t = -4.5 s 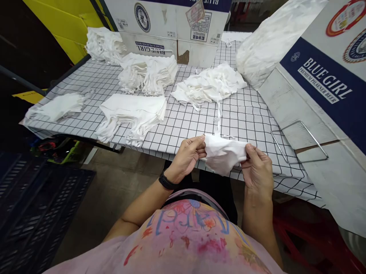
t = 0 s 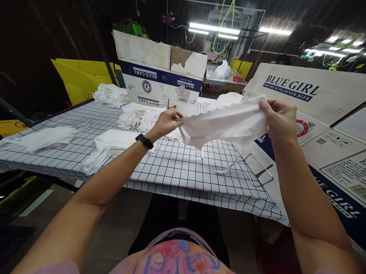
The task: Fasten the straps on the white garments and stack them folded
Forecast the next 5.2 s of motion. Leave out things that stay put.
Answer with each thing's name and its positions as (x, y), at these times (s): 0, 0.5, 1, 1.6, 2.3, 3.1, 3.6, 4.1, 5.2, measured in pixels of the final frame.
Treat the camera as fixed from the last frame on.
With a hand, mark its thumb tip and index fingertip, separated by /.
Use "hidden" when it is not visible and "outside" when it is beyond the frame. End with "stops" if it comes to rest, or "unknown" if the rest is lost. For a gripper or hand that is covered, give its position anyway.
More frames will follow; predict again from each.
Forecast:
white camisole top with straps: (223, 126) (223, 123) (222, 121) (220, 117) (223, 121) (217, 125) (216, 125) (212, 161) (212, 176)
left hand: (184, 123)/(184, 120) (179, 116)/(176, 119) (178, 114)/(174, 109) (174, 100)/(172, 92) (179, 95)/(174, 93) (179, 103)/(175, 97) (172, 100)/(169, 94) (156, 118)/(151, 109) (156, 145)/(150, 136)
right hand: (258, 101)/(258, 105) (262, 103)/(260, 103) (264, 106)/(264, 103) (261, 105)/(266, 103) (260, 113)/(268, 109) (247, 121)/(251, 117) (248, 122)/(256, 118) (267, 148)/(267, 146) (265, 167)/(265, 166)

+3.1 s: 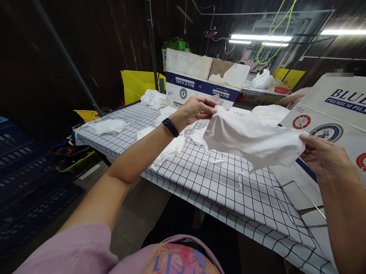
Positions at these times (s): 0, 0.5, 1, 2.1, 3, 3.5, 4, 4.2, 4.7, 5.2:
white camisole top with straps: (254, 139) (255, 138) (248, 175) (246, 192) (217, 173) (216, 170) (215, 170) stops
left hand: (217, 111)/(215, 105) (211, 108)/(210, 102) (198, 123)/(197, 114) (191, 147)/(188, 138) (195, 153)/(198, 152) (196, 150)/(198, 150) (200, 152)/(203, 150) (222, 165)/(229, 164) (236, 175)/(243, 173) (241, 187)/(247, 178)
right hand: (296, 139)/(303, 136) (299, 141)/(311, 138) (327, 178)/(327, 176) (322, 202)/(320, 200) (237, 161)/(238, 163) (225, 139)/(224, 139) (245, 171)/(240, 165) (245, 178)/(236, 168) (256, 203)/(239, 184) (228, 211)/(226, 216)

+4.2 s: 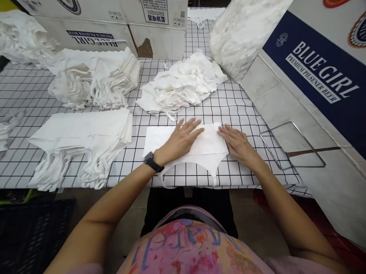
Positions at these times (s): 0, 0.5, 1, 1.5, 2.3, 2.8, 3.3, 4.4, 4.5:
white camisole top with straps: (186, 146) (185, 148) (186, 147) (185, 150) (184, 153) (185, 160) (184, 152) (187, 144) (187, 144)
left hand: (195, 138)/(204, 131) (216, 142)/(225, 134) (224, 156)/(230, 139) (225, 160)/(231, 138) (227, 159)/(232, 138) (225, 208)/(227, 202) (208, 192)/(206, 196) (201, 149)/(202, 152) (202, 149)/(202, 152)
right hand: (228, 141)/(215, 132) (242, 168)/(220, 155) (213, 188)/(212, 189) (221, 222)/(216, 226) outside/(244, 267) (226, 204)/(217, 199) (207, 195)/(204, 193) (205, 156)/(204, 162) (204, 154)/(204, 161)

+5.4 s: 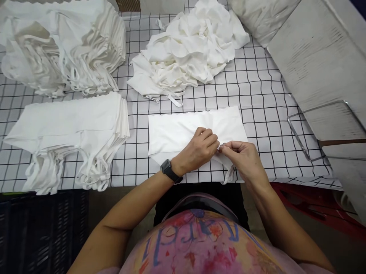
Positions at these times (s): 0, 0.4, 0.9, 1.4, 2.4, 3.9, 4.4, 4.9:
white camisole top with straps: (196, 135) (196, 135) (196, 135) (195, 135) (205, 144) (197, 162) (193, 171) (193, 164)
left hand: (219, 143)/(214, 151) (219, 144)/(212, 152) (219, 144)/(212, 153) (217, 143)/(211, 153) (167, 150)/(173, 145) (173, 164)/(175, 155) (201, 226)/(204, 220) (190, 217)/(193, 214)
right hand: (219, 147)/(222, 155) (219, 148)/(224, 155) (218, 148)/(226, 156) (221, 145)/(224, 152) (207, 199)/(202, 191) outside (197, 216)/(202, 209) (195, 199)/(202, 192)

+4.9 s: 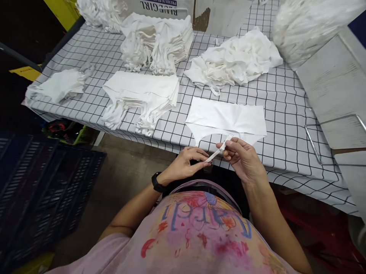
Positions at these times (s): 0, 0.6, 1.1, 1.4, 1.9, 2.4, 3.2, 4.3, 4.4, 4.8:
left hand: (211, 164)/(211, 166) (203, 127)/(208, 124) (211, 122)/(210, 124) (210, 120)/(210, 124) (211, 119)/(211, 123) (211, 120)/(208, 126) (210, 120)/(207, 127) (194, 108)/(193, 108) (194, 106)/(193, 101) (193, 101)/(192, 95)
right hand: (223, 141)/(226, 144) (213, 136)/(213, 141) (211, 124)/(212, 130) (213, 121)/(215, 128) (213, 122)/(214, 128) (213, 121)/(214, 126) (207, 121)/(212, 129) (260, 114)/(265, 111) (255, 112)/(263, 108) (261, 110)/(265, 108)

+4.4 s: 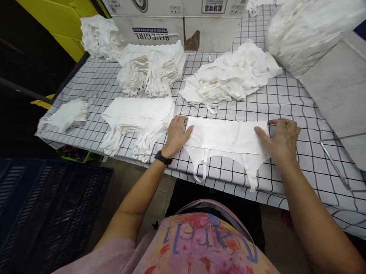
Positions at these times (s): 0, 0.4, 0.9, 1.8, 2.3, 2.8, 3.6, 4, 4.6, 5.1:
white camisole top with straps: (227, 141) (225, 140) (227, 130) (230, 127) (265, 101) (224, 164) (223, 161) (231, 164) (187, 207) (105, 141)
left hand: (190, 126)/(188, 121) (189, 121)/(187, 115) (192, 113)/(192, 111) (190, 110)/(191, 103) (179, 86)/(181, 76) (177, 175)/(182, 176) (181, 165)/(182, 166) (172, 142)/(167, 145) (90, 195)/(97, 187) (47, 118)/(46, 124)
right hand: (257, 128)/(266, 123) (264, 125)/(268, 123) (269, 118)/(272, 114) (278, 113)/(279, 106) (365, 89)/outside (274, 194)/(272, 195) (274, 189)/(273, 186) (311, 163)/(311, 163) unknown

